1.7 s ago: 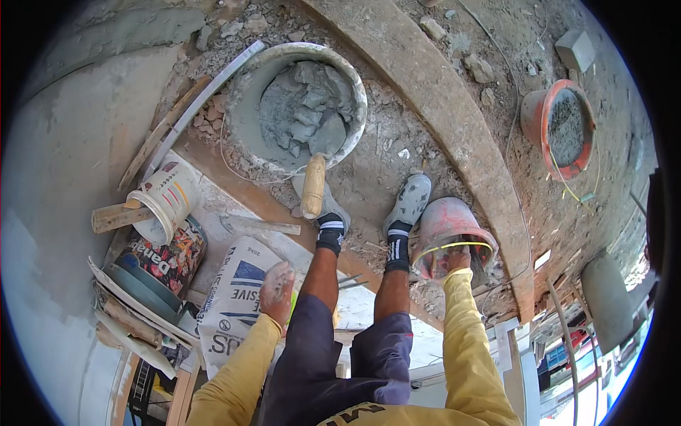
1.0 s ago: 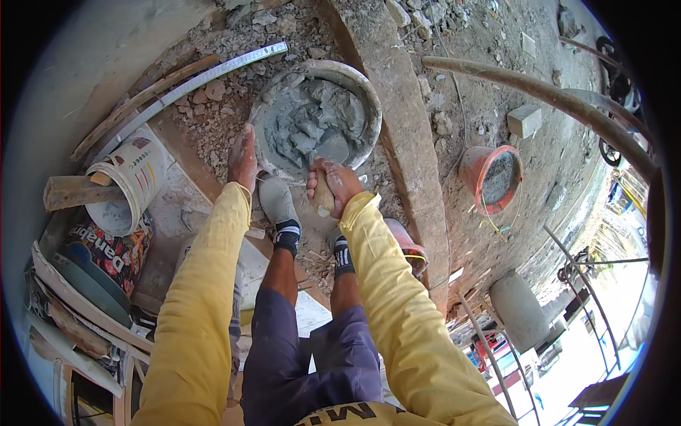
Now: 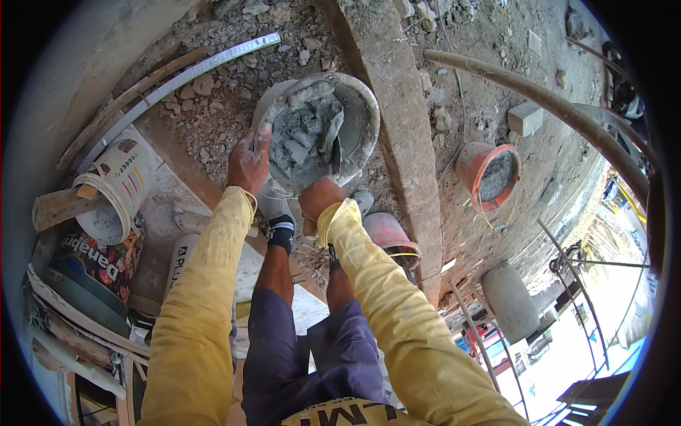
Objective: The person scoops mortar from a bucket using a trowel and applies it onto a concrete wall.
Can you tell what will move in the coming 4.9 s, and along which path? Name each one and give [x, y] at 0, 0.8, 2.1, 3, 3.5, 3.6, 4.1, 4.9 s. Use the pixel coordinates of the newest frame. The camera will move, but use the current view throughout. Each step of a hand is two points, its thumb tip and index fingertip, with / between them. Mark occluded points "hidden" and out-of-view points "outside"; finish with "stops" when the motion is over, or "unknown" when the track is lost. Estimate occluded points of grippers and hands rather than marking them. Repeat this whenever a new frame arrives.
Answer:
wooden-handled trowel: [331, 179] [343, 158] [353, 151] [322, 164] [358, 123] [320, 127] [351, 170] [308, 198]
white bucket of mortar: [317, 134] [319, 132] [333, 133] [330, 130] [334, 136] [332, 133] [323, 134] [317, 137]
left hand: [268, 130]/[262, 135] [281, 115]/[263, 115] [300, 111]/[286, 110] [300, 109]/[289, 111] [304, 115]/[292, 117] [306, 109]/[292, 115] [283, 109]/[273, 121] [261, 123]/[259, 129]
right hand: [307, 204]/[311, 203] [327, 155]/[335, 163] [342, 161]/[348, 169] [300, 190]/[302, 185] [354, 150]/[358, 148] [333, 146]/[333, 145] [364, 203]/[368, 198] [307, 193]/[302, 198]

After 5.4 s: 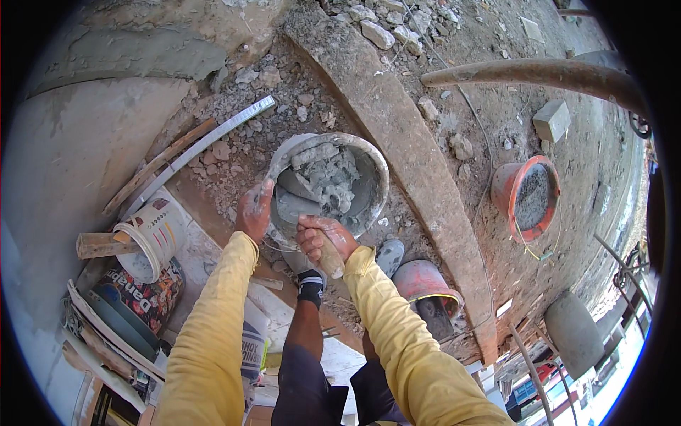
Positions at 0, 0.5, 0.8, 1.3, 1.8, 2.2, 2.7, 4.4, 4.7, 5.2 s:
wooden-handled trowel: [312, 226] [359, 212] [336, 189] [374, 217] [353, 213] [378, 210] [362, 217] [357, 248] [357, 248] [332, 228]
white bucket of mortar: [326, 192] [323, 187] [350, 180] [328, 189] [335, 192] [332, 189] [347, 192] [261, 176] [296, 190] [311, 196]
left hand: [269, 182]/[273, 191] [285, 167]/[283, 178] [300, 169]/[298, 182] [287, 174]/[289, 185] [304, 176]/[298, 184] [301, 167]/[296, 174] [307, 177]/[303, 184] [216, 221]/[232, 221] [238, 228]/[250, 233] [247, 234]/[264, 237]
right hand: [305, 215]/[307, 227] [357, 241]/[367, 240] [335, 222]/[338, 215] [380, 245]/[386, 237] [348, 234]/[349, 229] [377, 239]/[384, 234] [342, 247]/[342, 242] [428, 300]/[421, 301] [373, 309]/[359, 293] [331, 246]/[337, 243]

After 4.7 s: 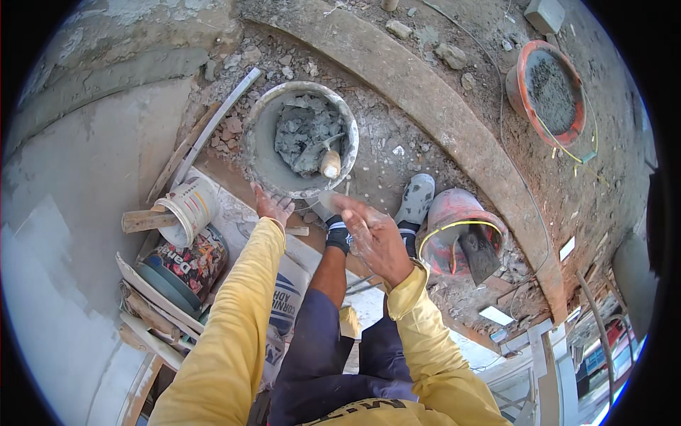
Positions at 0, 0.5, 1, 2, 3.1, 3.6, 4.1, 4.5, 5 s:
wooden-handled trowel: [329, 155] [330, 160] [329, 135] [391, 116] [327, 140] [335, 113] [347, 148] [307, 169] [336, 111]
white bucket of mortar: [301, 140] [315, 141] [316, 144] [310, 129] [319, 122] [316, 125] [318, 122] [312, 124] [318, 119]
left hand: [250, 182]/[271, 190] [262, 187]/[285, 192] [271, 184]/[280, 182] [275, 150]/[286, 156] [273, 171]/[286, 171] [272, 168]/[286, 172] [272, 161]/[289, 167] stops
right hand: [352, 214]/[343, 204] [331, 176]/[340, 174] [331, 166]/[347, 161] [388, 147]/[396, 143] [310, 164]/[313, 161] [338, 141]/[348, 134] [359, 177]/[364, 169] [305, 179]/[326, 184] [323, 136]/[349, 134]

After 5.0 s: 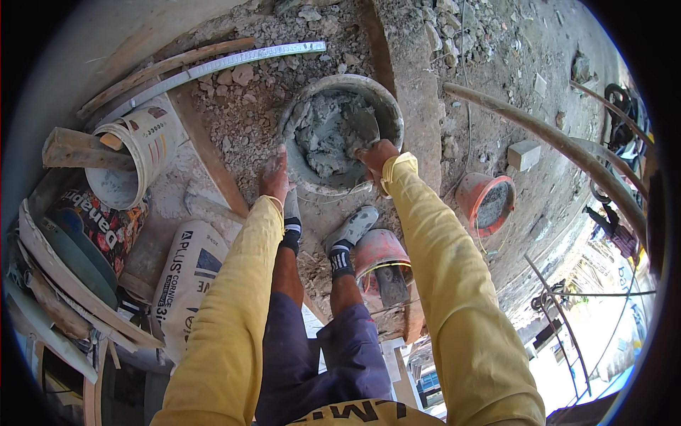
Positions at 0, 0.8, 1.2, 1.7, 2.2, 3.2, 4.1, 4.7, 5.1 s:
wooden-handled trowel: [371, 147] [356, 185] [319, 165] [375, 191] [328, 172] [330, 176] [404, 169] [366, 166] [360, 138]
white bucket of mortar: [340, 134] [336, 138] [336, 134] [333, 136] [332, 133] [331, 138] [349, 137] [392, 111] [368, 111]
left hand: [281, 147]/[276, 155] [277, 146]/[271, 154] [272, 150]/[272, 159] [265, 156]/[264, 165] [266, 155]/[272, 168] [279, 157]/[286, 171] [307, 170]/[320, 183] [356, 131]/[360, 151] [321, 156]/[321, 173]
right hand: [347, 158]/[365, 169] [344, 207]/[353, 212] [316, 160]/[310, 165] [394, 187]/[370, 194] [324, 163]/[323, 180] [337, 200]/[344, 192] [395, 191]/[405, 188] [369, 199]/[373, 185] [352, 154]/[354, 159]

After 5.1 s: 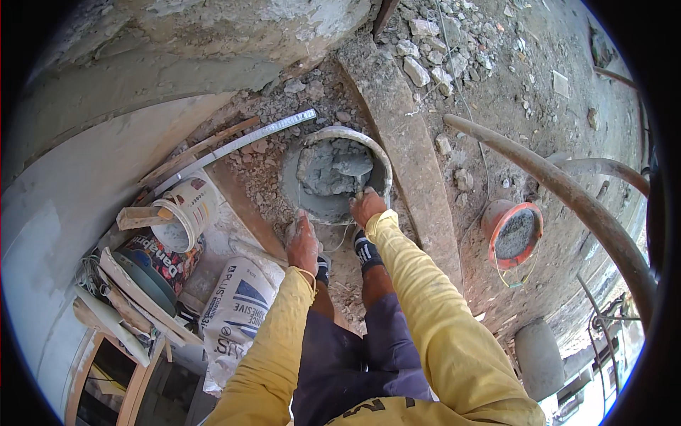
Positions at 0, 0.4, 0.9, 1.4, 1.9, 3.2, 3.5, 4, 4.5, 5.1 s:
wooden-handled trowel: [360, 185] [349, 182] [358, 266] hidden hidden hidden hidden hidden hidden hidden
white bucket of mortar: [336, 176] [319, 183] stops
left hand: [307, 218]/[313, 228] [285, 218]/[288, 229] [238, 261]/[236, 258] unknown
right hand: [353, 201]/[358, 205] [344, 198]/[352, 186] [337, 289]/[351, 259] unknown

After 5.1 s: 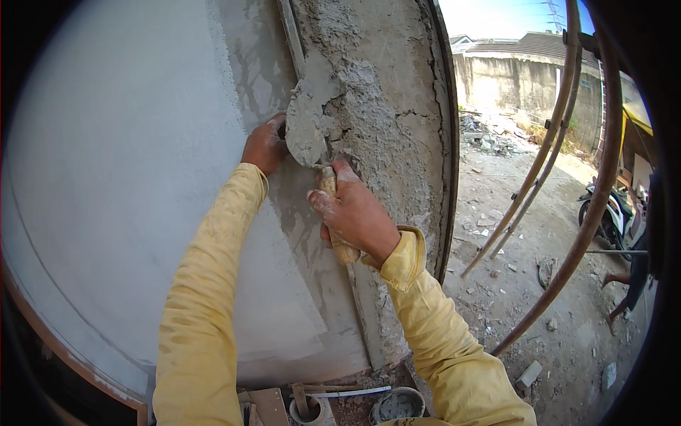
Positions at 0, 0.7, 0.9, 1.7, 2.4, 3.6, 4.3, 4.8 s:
wooden-handled trowel: [322, 168] [434, 356] [435, 407] [402, 423] [394, 414] [384, 121] [309, 65] [320, 81]
left hand: [299, 137]/[295, 117] [281, 131]/[277, 118] unknown
right hand: [314, 198]/[324, 180] [433, 374]/[443, 362] [435, 417]/[444, 411] outside [386, 419]/[388, 418] [377, 155]/[376, 133] [309, 98]/[322, 68] [322, 113]/[328, 96]

